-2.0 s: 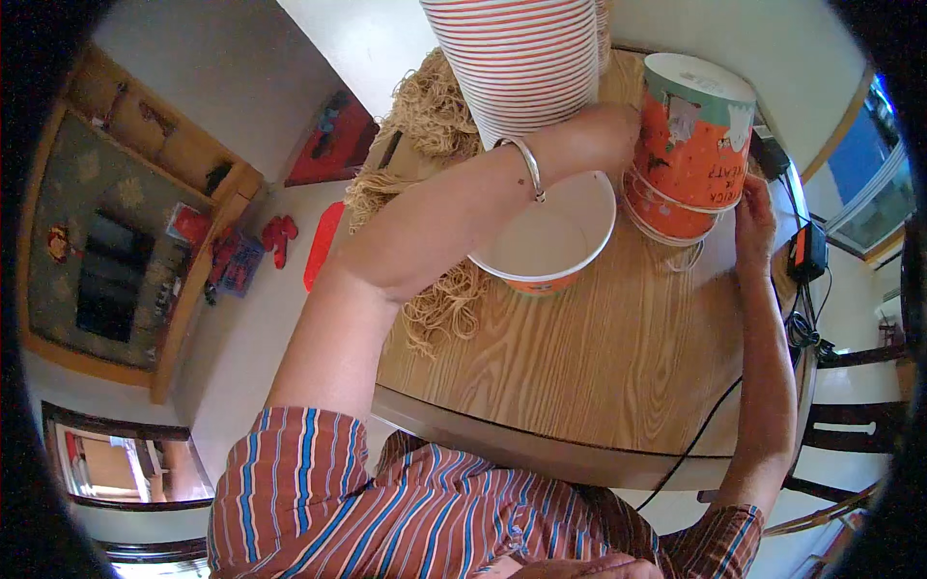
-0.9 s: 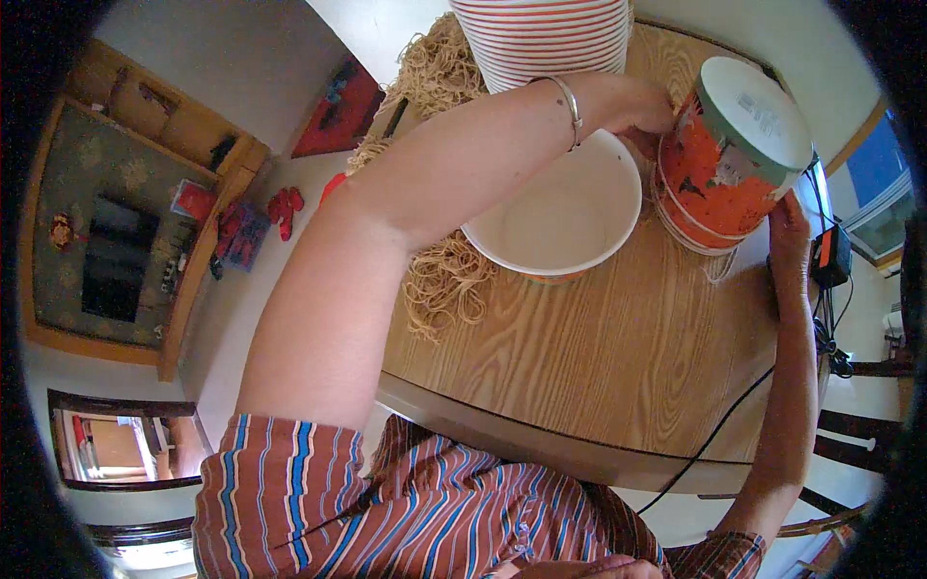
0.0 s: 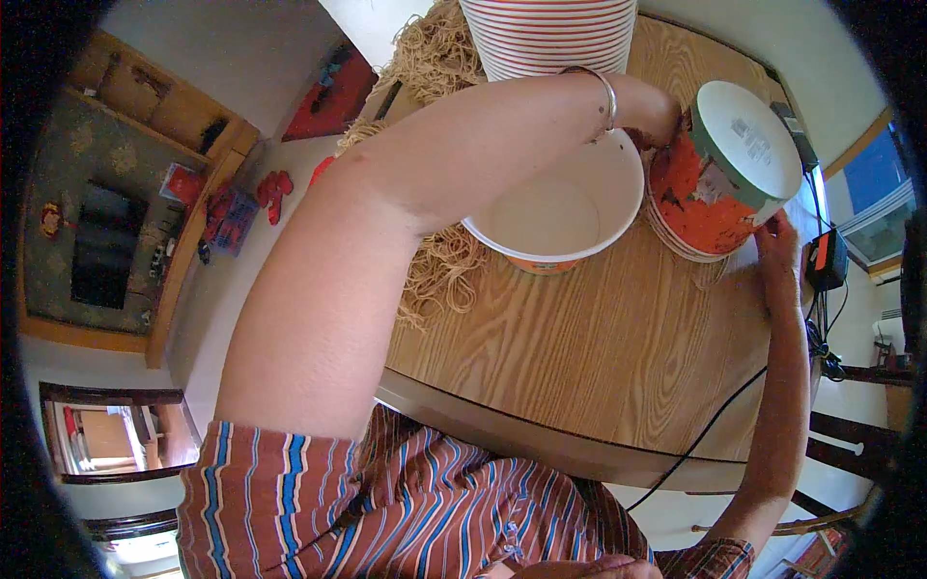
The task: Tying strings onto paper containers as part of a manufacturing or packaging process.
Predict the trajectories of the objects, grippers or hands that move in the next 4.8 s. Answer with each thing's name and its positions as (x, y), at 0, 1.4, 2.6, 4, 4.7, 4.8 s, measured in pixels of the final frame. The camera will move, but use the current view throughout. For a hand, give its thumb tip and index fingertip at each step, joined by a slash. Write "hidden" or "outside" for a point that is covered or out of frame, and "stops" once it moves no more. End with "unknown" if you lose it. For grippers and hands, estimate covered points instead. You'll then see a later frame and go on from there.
orange paper bucket with white inside: (558, 204) (558, 204) (521, 418) (600, 359) (625, 373) (619, 368)
left hand: (654, 136)/(651, 139) (553, 230)/(565, 192) (494, 446)/(506, 438) (388, 250)/(393, 243) (432, 194)/(425, 185) (429, 192)/(425, 185)
right hand: (753, 215)/(754, 200) (724, 137)/(708, 97) (650, 380)/(646, 350) (669, 350)/(660, 328) (684, 364)/(673, 345) (686, 368)/(675, 350)

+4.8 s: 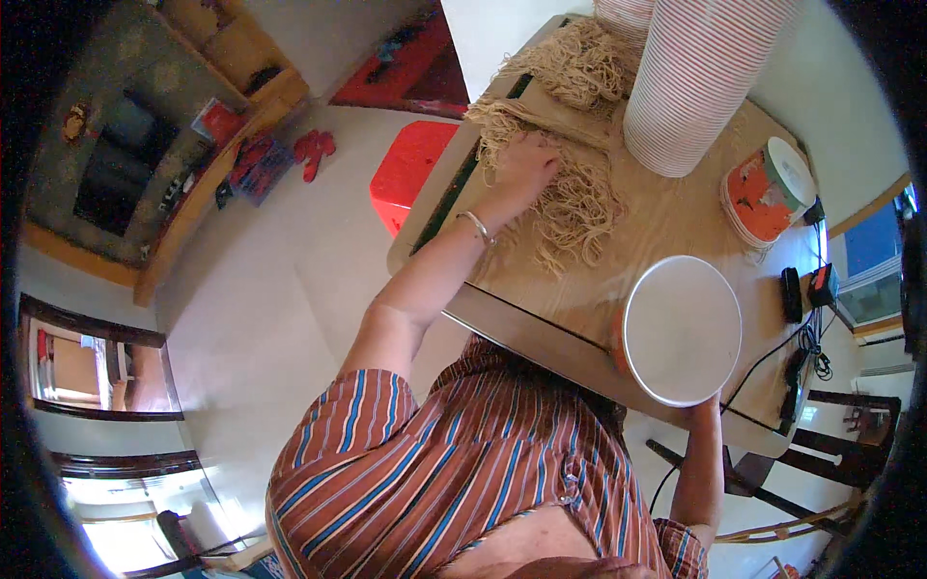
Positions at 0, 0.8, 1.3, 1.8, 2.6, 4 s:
piece of beige twine: hidden (727, 128) (743, 205) (730, 219) (689, 260) (704, 242)
left hand: (555, 167)/(551, 161) (709, 116)/(715, 116) (762, 158)/(767, 151) (686, 206)/(684, 202) (671, 266)/(667, 255) (684, 209)/(668, 219)
right hand: (721, 343)/(713, 330) (780, 258)/(774, 251) (764, 169)/(750, 167) (786, 262)/(773, 261) (687, 264)/(695, 219) (716, 257)/(713, 259)

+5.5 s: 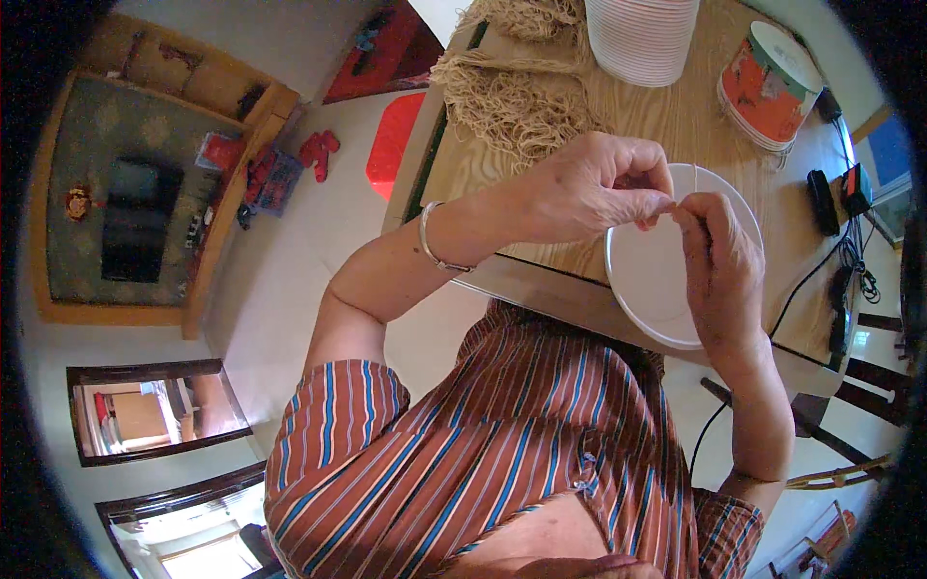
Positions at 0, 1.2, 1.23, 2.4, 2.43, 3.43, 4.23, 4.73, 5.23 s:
orange paper bucket with white inside: (671, 261) (671, 261) (671, 261) (681, 261) (680, 261) (681, 258) (672, 254) (678, 236) (689, 234)
piece of beige twine: (690, 195) (671, 217) (670, 216) (668, 211) (668, 211) (613, 231) (627, 224) (656, 206) (661, 193)
left hand: (667, 209)/(662, 209) (590, 229)/(600, 212) (589, 231)/(600, 214) (585, 246)/(599, 228) (585, 246)/(600, 229) (599, 240)/(596, 230) (617, 212)/(623, 203) (653, 203)/(650, 194) (661, 200)/(660, 191)
right hand: (679, 219)/(688, 214) (643, 249)/(641, 259) (642, 251)/(640, 260) (624, 239)/(624, 256) (624, 239)/(622, 256) (613, 235)/(616, 250) (618, 239)/(621, 250) (647, 262)/(621, 205) (649, 231)/(655, 215)

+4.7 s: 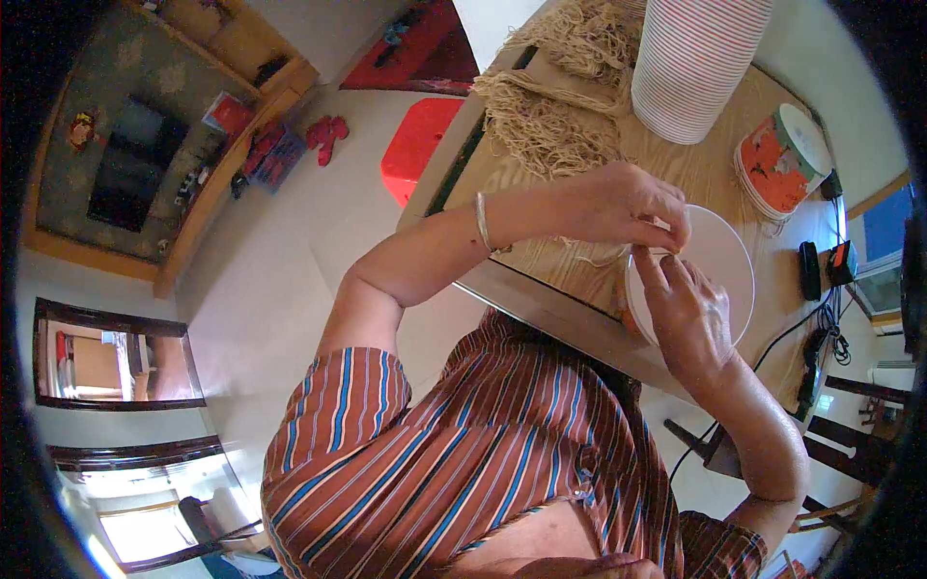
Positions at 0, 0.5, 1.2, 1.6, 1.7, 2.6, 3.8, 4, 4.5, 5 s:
piece of beige twine: (675, 252) (680, 242) (658, 265) (659, 263) (654, 260) (646, 250) stops
left hand: (673, 249)/(670, 241) (680, 247)/(679, 240) (636, 287)/(656, 280) (638, 285)/(650, 276) (636, 284)/(643, 271) (627, 276)/(643, 264) (616, 266)/(620, 258) (616, 259)/(621, 251) (628, 252)/(633, 240) (634, 248)/(637, 244)
right hand: (655, 300)/(644, 245) (659, 273)/(666, 260) (663, 247)/(657, 271) (665, 244)/(656, 271) (664, 240)/(656, 266) (661, 243)/(654, 271) (655, 257)/(659, 267) (656, 257)/(663, 259) (658, 256)/(660, 251) (658, 252)/(659, 248)

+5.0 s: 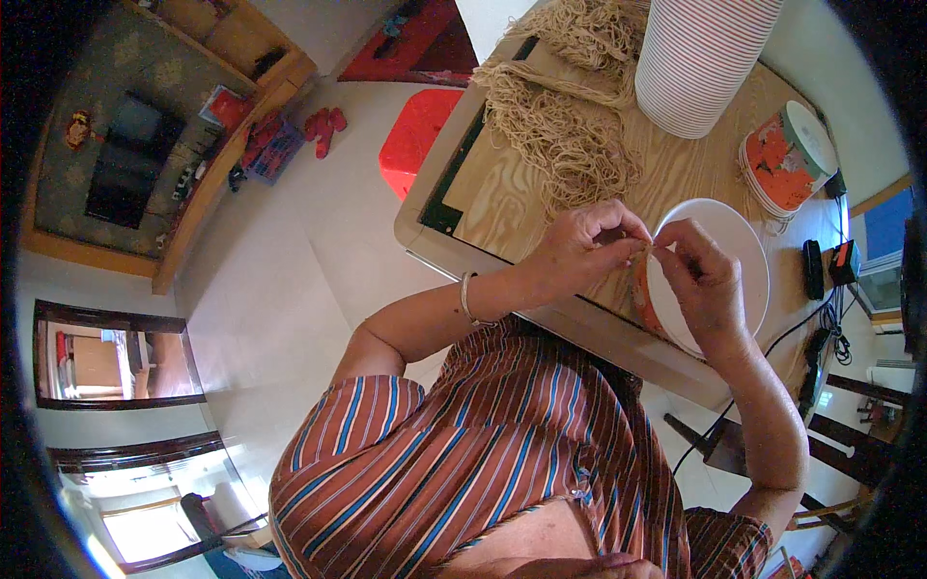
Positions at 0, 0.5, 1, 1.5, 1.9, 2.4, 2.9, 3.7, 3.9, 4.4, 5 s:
left hand: (638, 245)/(640, 242) (639, 244)/(646, 239) (643, 244)/(637, 231) (642, 241)/(647, 242) (641, 258)/(644, 245) (642, 256)/(646, 247) (644, 259)/(650, 253) (648, 255)/(652, 250) (649, 256)/(654, 251) (648, 266)/(652, 246) (648, 264)/(650, 252)

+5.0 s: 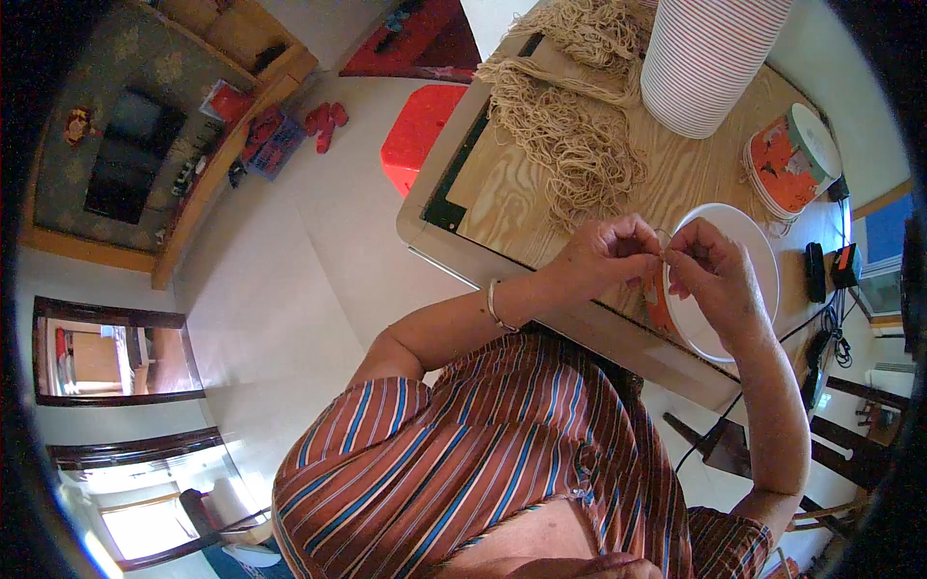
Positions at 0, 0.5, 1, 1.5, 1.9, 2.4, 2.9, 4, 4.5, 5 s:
piece of beige twine: (662, 243) (658, 243) (659, 243) (657, 246) (655, 257) (658, 247) (660, 243) (675, 251) (676, 264) (679, 258)
left hand: (652, 263)/(654, 251) (643, 255)/(641, 248) (650, 264)/(650, 252) (641, 269)/(643, 259) (641, 263)/(645, 269) (651, 266)/(646, 252) (646, 267)/(641, 261) (655, 266)/(655, 259) (656, 280)/(660, 274) (655, 275)/(656, 266)
right hand: (668, 253)/(675, 258) (671, 253)/(676, 258) (668, 253)/(673, 259) (671, 254)/(675, 253) (675, 247)/(680, 246) (674, 245)/(679, 243) (671, 245)/(683, 243) (696, 243)/(695, 227) (693, 246)/(700, 229) (698, 247)/(702, 231)

